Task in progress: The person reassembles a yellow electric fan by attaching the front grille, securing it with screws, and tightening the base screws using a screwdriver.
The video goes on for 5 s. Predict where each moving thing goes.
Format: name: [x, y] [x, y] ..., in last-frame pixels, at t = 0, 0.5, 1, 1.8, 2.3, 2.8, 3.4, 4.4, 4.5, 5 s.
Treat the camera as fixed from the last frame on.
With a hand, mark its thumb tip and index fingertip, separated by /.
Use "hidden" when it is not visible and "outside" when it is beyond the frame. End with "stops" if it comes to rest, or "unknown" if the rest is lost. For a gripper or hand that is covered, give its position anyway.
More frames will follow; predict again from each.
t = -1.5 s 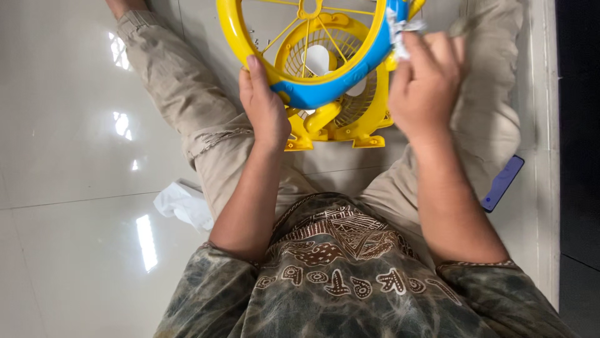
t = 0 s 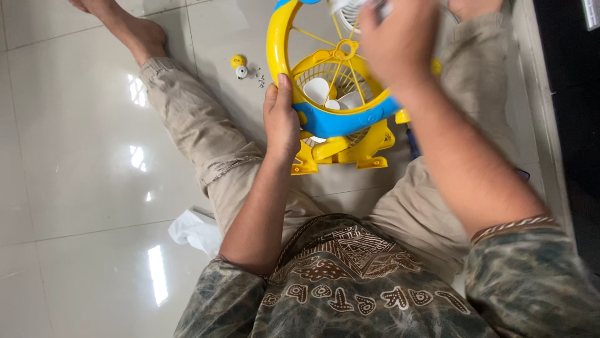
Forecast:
yellow and blue front fan grille with cartoon eyes: [345, 51] [330, 38] [287, 51] [329, 49] [329, 93] [329, 100] [328, 102] [323, 103] stops
yellow fan body with white blades: [337, 101] [337, 101] [337, 101] [337, 101] [337, 101] [323, 116] [324, 116] [321, 111] [321, 109] [321, 102]
small crumpled white tissue: hidden [286, 79] [437, 4] [431, 20] stops
left hand: [282, 75]/[295, 87] [265, 69]/[278, 74] [221, 84]/[240, 80] [272, 59]/[276, 71] [285, 95]/[266, 87] [288, 104]/[266, 98] [288, 105]/[267, 99] [286, 111]/[276, 104] [285, 111]/[277, 105] [280, 60]/[275, 70]

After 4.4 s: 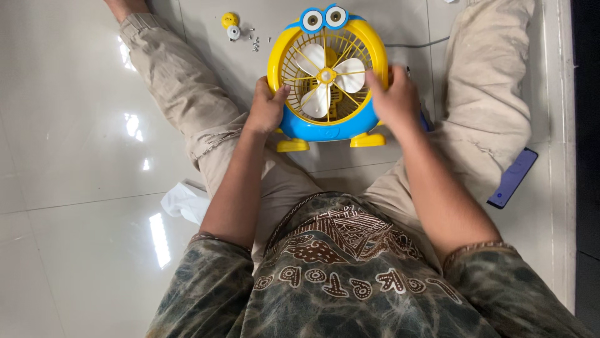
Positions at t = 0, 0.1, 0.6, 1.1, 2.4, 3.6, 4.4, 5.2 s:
yellow and blue front fan grille with cartoon eyes: [326, 77] [326, 75] [326, 79] [325, 81] [333, 82] [355, 91] hidden hidden
yellow fan body with white blades: [326, 83] [326, 81] [326, 79] [325, 79] [335, 91] [393, 117] [343, 113] [290, 76]
gray power cord: [418, 45] [418, 45] [418, 45] [418, 45] [418, 45] hidden hidden [378, 109]
left hand: [286, 84]/[276, 76] [285, 84]/[276, 77] [281, 27]/[276, 38] [292, 23]/[288, 36] [353, 154]/[349, 114] [329, 166]/[325, 141] [295, 120]/[308, 121] [267, 123]/[279, 112]
right hand: [367, 71]/[384, 71] [379, 41]/[382, 53] [367, 27]/[367, 40] [361, 24]/[362, 40] [376, 88]/[385, 102] [446, 30]/[415, 16] [386, 55]/[375, 64] [396, 41]/[396, 40]

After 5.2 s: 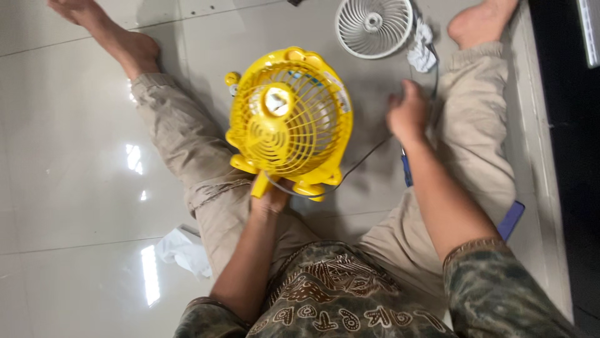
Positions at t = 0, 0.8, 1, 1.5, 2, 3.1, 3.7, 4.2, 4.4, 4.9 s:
yellow fan body with white blades: [289, 122] [338, 133] [340, 132] [340, 131] [340, 131] [340, 131] [340, 131] [340, 131] [338, 132] [343, 130]
gray power cord: [370, 152] [392, 190] stops
left hand: [266, 163]/[278, 153] [319, 168]/[336, 172] [322, 166]/[334, 176] [341, 135]/[318, 101] [324, 133]/[303, 112] [218, 145]/[204, 126] [220, 148]/[203, 129] [336, 160]/[325, 137] [355, 153]/[348, 130] [352, 152]/[350, 130]
right hand: [385, 95]/[386, 93] [380, 97]/[376, 97] [380, 97]/[377, 97] [355, 142]/[371, 113] [370, 132]/[383, 109] [465, 135]/[517, 98] [468, 140]/[521, 104] [390, 145]/[401, 122] [354, 146]/[353, 128] [355, 142]/[356, 127]

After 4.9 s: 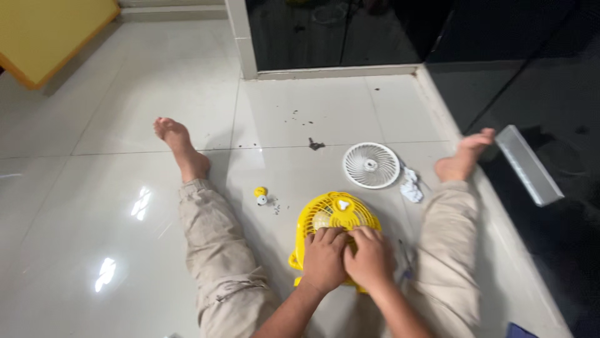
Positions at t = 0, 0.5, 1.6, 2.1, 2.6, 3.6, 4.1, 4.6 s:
left hand: [346, 254]/[347, 234] [339, 231]/[334, 208] [324, 227]/[314, 205] [322, 231]/[312, 211] unknown
right hand: [349, 246]/[352, 232] [350, 223]/[353, 211] [358, 227]/[364, 209] [357, 230]/[364, 214] stops

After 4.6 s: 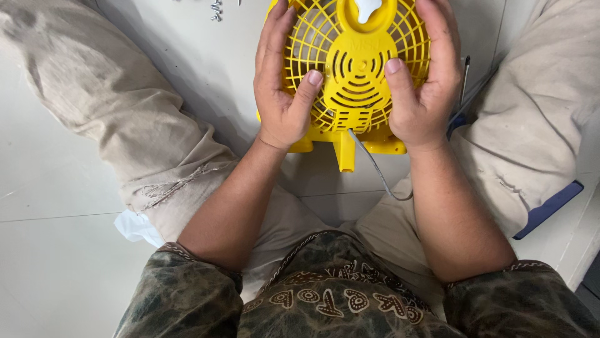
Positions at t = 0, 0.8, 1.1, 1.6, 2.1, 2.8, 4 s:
yellow fan body with white blades: [355, 70] [355, 70] [349, 64] [352, 64] outside stops
left hand: [315, 73]/[288, 21] [314, 73]/[288, 18] [313, 76]/[288, 14] [333, 74]/[300, 24] [345, 123]/[334, 73] [263, 103]/[239, 64] [285, 121]/[264, 82]

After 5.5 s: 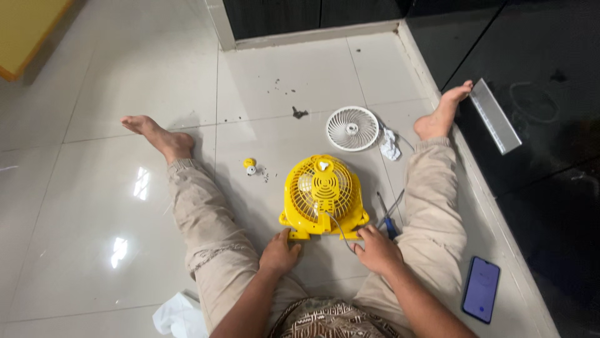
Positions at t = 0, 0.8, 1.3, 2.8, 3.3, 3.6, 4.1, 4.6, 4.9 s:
blue-handled screwdriver: [388, 220] [388, 220] [388, 220] [400, 240] [429, 262] [396, 298] [370, 233] [355, 158] [364, 154]
gray power cord: [354, 250] [354, 250] [354, 250] [354, 250] [396, 245] [389, 252] [389, 252] [342, 171] [345, 165]
left hand: [298, 246]/[286, 227] [302, 247]/[289, 228] [302, 244]/[290, 225] [297, 233]/[289, 233] [297, 232]/[293, 236] [296, 232]/[298, 239] [297, 232]/[297, 240] [305, 235]/[296, 240] [338, 206]/[330, 194]
right hand: [353, 244]/[360, 232] [355, 246]/[362, 235] [355, 244]/[363, 231] [400, 248]/[412, 253] [432, 277]/[446, 283] [397, 312]/[400, 308] [362, 238]/[371, 239] [346, 167]/[346, 159] [349, 164]/[350, 160]

